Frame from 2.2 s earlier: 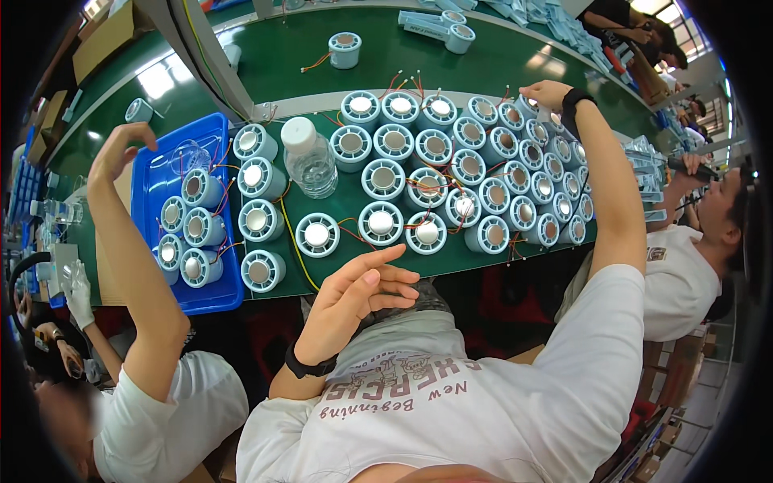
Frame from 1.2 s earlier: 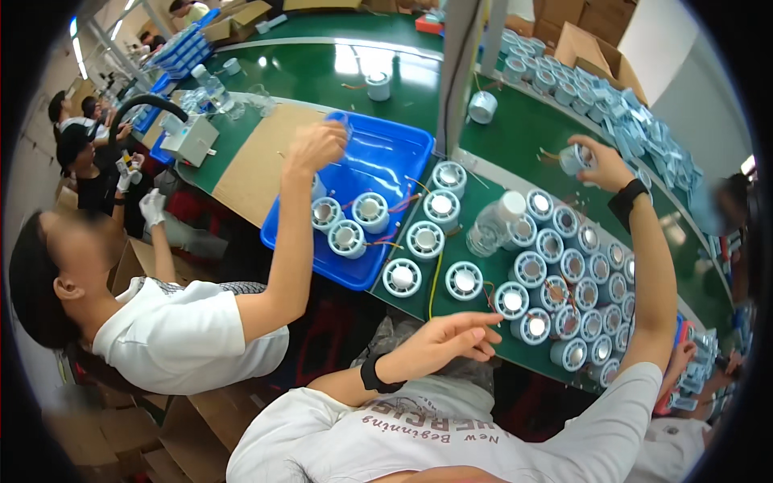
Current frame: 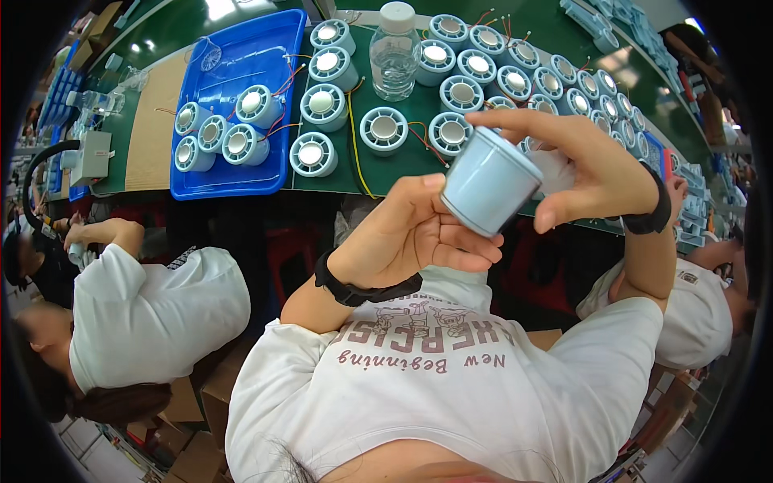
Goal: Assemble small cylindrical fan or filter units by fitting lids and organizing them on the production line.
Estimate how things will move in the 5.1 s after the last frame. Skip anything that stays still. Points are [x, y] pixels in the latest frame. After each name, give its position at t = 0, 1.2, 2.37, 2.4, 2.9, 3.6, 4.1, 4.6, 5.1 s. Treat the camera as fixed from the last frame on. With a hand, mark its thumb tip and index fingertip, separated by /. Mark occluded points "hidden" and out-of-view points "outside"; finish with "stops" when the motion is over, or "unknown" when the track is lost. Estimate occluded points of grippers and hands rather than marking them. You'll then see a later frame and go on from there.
light blue cylindrical fan unit: [489, 181] [527, 180] [485, 150] stops
light blue cylindrical fan unit: hidden hidden outside outside outside [495, 199] [467, 201] [464, 224] [433, 225]
white wiping cloth: [552, 170] hidden [547, 20] [542, 13] [544, 1] [543, 213] [523, 224] [520, 210] [508, 182]
left hand: [432, 170]/[494, 200] [485, 192]/[496, 187] [429, 223]/[447, 223] [421, 222]/[440, 221] [427, 229]/[449, 216] [456, 217]/[498, 204] [456, 256]/[445, 168] [466, 289]/[432, 147] [462, 272]/[428, 164]
right hand: [538, 222]/[485, 126] [518, 206]/[520, 162] outside outside outside [505, 272]/[504, 147] [471, 243]/[500, 163] [463, 240]/[479, 160] [504, 213]/[516, 151]

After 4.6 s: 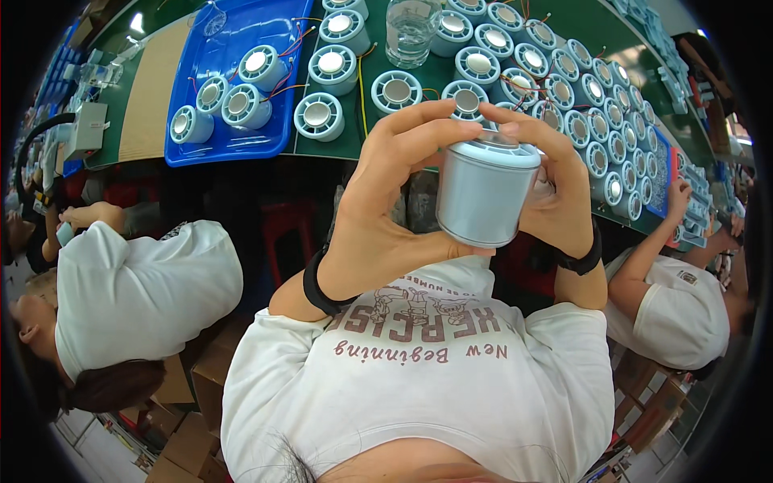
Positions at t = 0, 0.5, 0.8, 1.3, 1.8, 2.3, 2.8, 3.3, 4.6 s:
light blue cylindrical fan unit: [486, 191] [454, 187] [458, 194] [416, 194] [364, 117] [351, 106] stops
light blue cylindrical fan unit: hidden hidden hidden outside outside outside outside [616, 32] [611, 83]
white wiping cloth: [542, 181] [531, 151] [468, 170] [497, 191] [582, 113] [620, 75] [638, 55] hidden hidden
left hand: [483, 262]/[457, 104] [480, 244]/[455, 118] [472, 234]/[453, 121] [409, 221]/[421, 189] [343, 158]/[297, 118] [336, 142]/[276, 113] [348, 186]/[353, 176] [361, 196]/[371, 195] [504, 180]/[513, 139]
right hand: [480, 211]/[504, 124] [525, 184]/[541, 120] [522, 235]/[545, 220] [476, 214]/[473, 146] [380, 145]/[372, 89] [377, 122]/[363, 73] [622, 22]/[619, 7] [611, 58]/[601, 29] [595, 98]/[603, 63]

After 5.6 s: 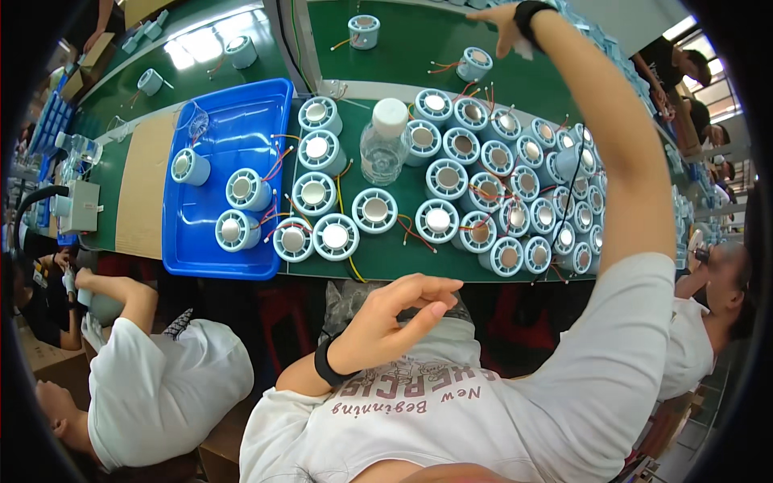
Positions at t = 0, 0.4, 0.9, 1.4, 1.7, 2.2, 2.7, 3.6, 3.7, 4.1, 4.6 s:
light blue cylindrical fan unit: [473, 64] [486, 58] [517, 255] [478, 268] [435, 257] [325, 189] [308, 184] stops
light blue cylindrical fan unit: hidden hidden hidden hidden hidden [405, 75] [475, 62] [514, 59] [522, 56] [542, 195] [528, 297]
white wiping cloth: [523, 47] [531, 71] [575, 281] [541, 304] [451, 341] hidden hidden hidden [543, 67] [591, 179] [600, 318]
left hand: [439, 308]/[455, 285] [414, 302]/[428, 267] [509, 306]/[501, 215] [488, 302]/[455, 251] [460, 293]/[401, 251] [363, 263]/[284, 244] [355, 258]/[274, 234] [341, 302]/[329, 289] [357, 301]/[353, 290] [448, 261]/[476, 234] [500, 325]/[500, 265]
right hand: [497, 50]/[489, 30] [499, 75]/[484, 47] [534, 242]/[529, 224] [537, 309]/[541, 288] [474, 349]/[450, 352] [339, 223]/[317, 162] [344, 171]/[355, 120] [506, 68]/[510, 49] [511, 61]/[516, 44] [558, 216]/[525, 148] [575, 334]/[550, 215]

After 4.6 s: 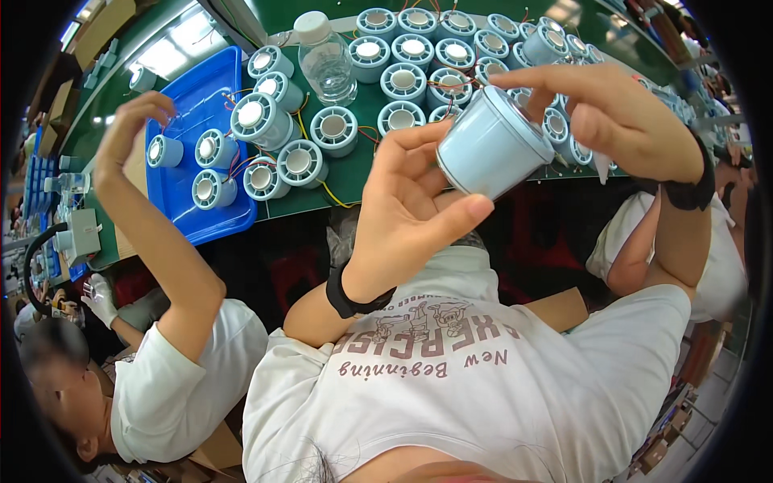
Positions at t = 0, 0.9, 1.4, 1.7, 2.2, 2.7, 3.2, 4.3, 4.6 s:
light blue cylindrical fan unit: [493, 142] [578, 70] [576, 68] [576, 68] [576, 68] [576, 68] [576, 68] [576, 68] hidden
light blue cylindrical fan unit: hidden hidden hidden outside outside [497, 103] [504, 220] [535, 79] [535, 79]
white wiping cloth: [603, 163] hidden hidden hidden hidden [566, 138] [549, 250] hidden hidden
left hand: [478, 196]/[462, 130] [440, 191]/[412, 147] [436, 188]/[425, 148] [432, 197]/[444, 173] [358, 224]/[365, 208] [464, 190]/[426, 100] [457, 217]/[487, 206] [459, 215]/[469, 188] [476, 240]/[482, 245]
right hand: [573, 180]/[501, 65] [580, 87]/[578, 49] [584, 40]/[578, 5] outside outside [497, 65]/[480, 72] [505, 272]/[509, 162] [548, 113]/[572, 91] [515, 226]/[524, 204]

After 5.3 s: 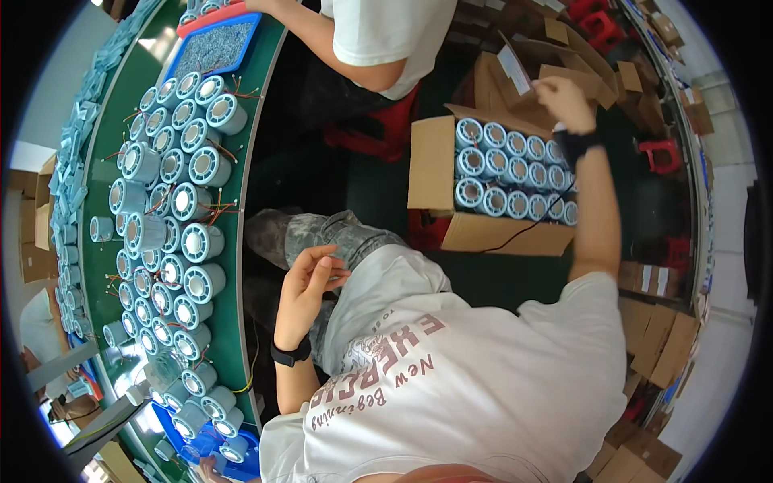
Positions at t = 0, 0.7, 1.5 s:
empty cardboard box with white label: [543, 72] [548, 69] [678, 144]
left hand: [325, 258]/[335, 249] [308, 251]/[313, 247] [381, 198]/[388, 194]
right hand: [536, 85]/[538, 87] [550, 76]/[559, 79] [728, 223]/[724, 225]

